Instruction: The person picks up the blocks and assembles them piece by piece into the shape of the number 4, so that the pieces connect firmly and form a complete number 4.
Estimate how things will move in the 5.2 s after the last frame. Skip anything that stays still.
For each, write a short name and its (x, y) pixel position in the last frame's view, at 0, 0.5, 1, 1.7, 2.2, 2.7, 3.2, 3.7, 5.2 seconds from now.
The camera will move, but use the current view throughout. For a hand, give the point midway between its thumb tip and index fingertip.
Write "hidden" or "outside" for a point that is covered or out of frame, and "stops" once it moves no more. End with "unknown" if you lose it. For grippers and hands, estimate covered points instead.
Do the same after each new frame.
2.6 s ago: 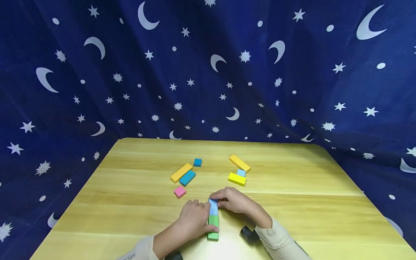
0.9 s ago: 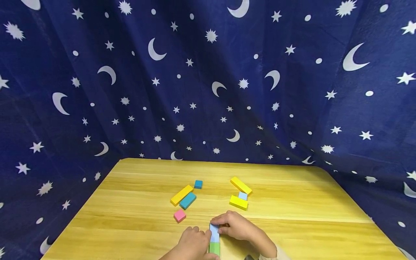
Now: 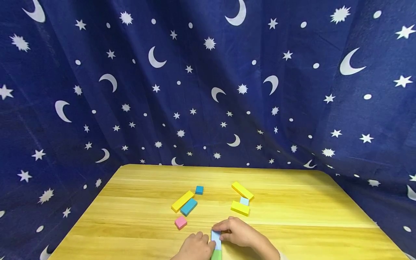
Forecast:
small light blue square block: (244, 201) (244, 201) (245, 203) (245, 205) (245, 207) (242, 203) (221, 210) (218, 218) (214, 223)
right hand: (219, 238) (225, 223) (241, 203) (250, 207) (250, 207) (245, 203) (226, 211) (223, 218) (218, 224)

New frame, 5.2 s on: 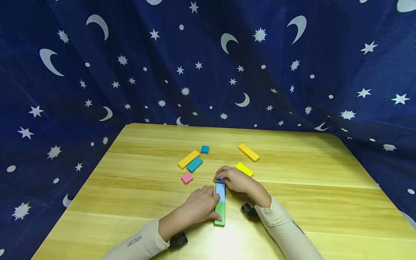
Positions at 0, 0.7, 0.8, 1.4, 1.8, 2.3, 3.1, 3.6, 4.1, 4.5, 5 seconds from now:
right hand: (223, 181) (224, 181) (224, 181) (224, 180) (224, 180) (224, 180) (223, 180) (224, 180) (232, 169) (239, 168) (245, 170)

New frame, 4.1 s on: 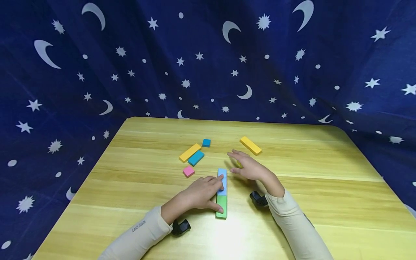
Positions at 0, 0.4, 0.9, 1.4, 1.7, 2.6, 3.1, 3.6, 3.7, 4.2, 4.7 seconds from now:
bright yellow rectangular block: (240, 162) (241, 162) (242, 163) (242, 163) (242, 165) (239, 168) (236, 171) (234, 173) stops
right hand: (234, 162) (241, 162) (247, 163) (249, 164) (248, 164) (245, 169) (242, 170) (240, 172) stops

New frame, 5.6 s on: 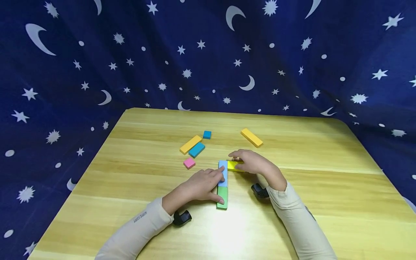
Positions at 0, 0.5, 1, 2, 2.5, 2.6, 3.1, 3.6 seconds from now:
long orange-yellow block: (252, 137) (252, 137) (250, 137) (245, 139) (237, 141) (235, 142) (230, 144) (226, 147)
right hand: (238, 162) (249, 139) (259, 139) (251, 142) (242, 145) (240, 146) (233, 149) (230, 152)

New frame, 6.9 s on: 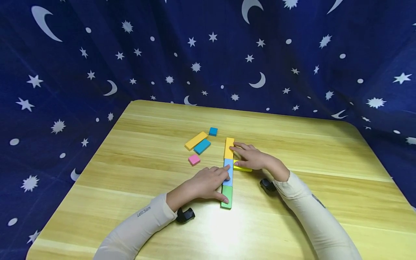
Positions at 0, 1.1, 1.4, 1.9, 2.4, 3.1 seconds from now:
left hand: (233, 194) (233, 194) (233, 194) (234, 190) (234, 188) (236, 184)

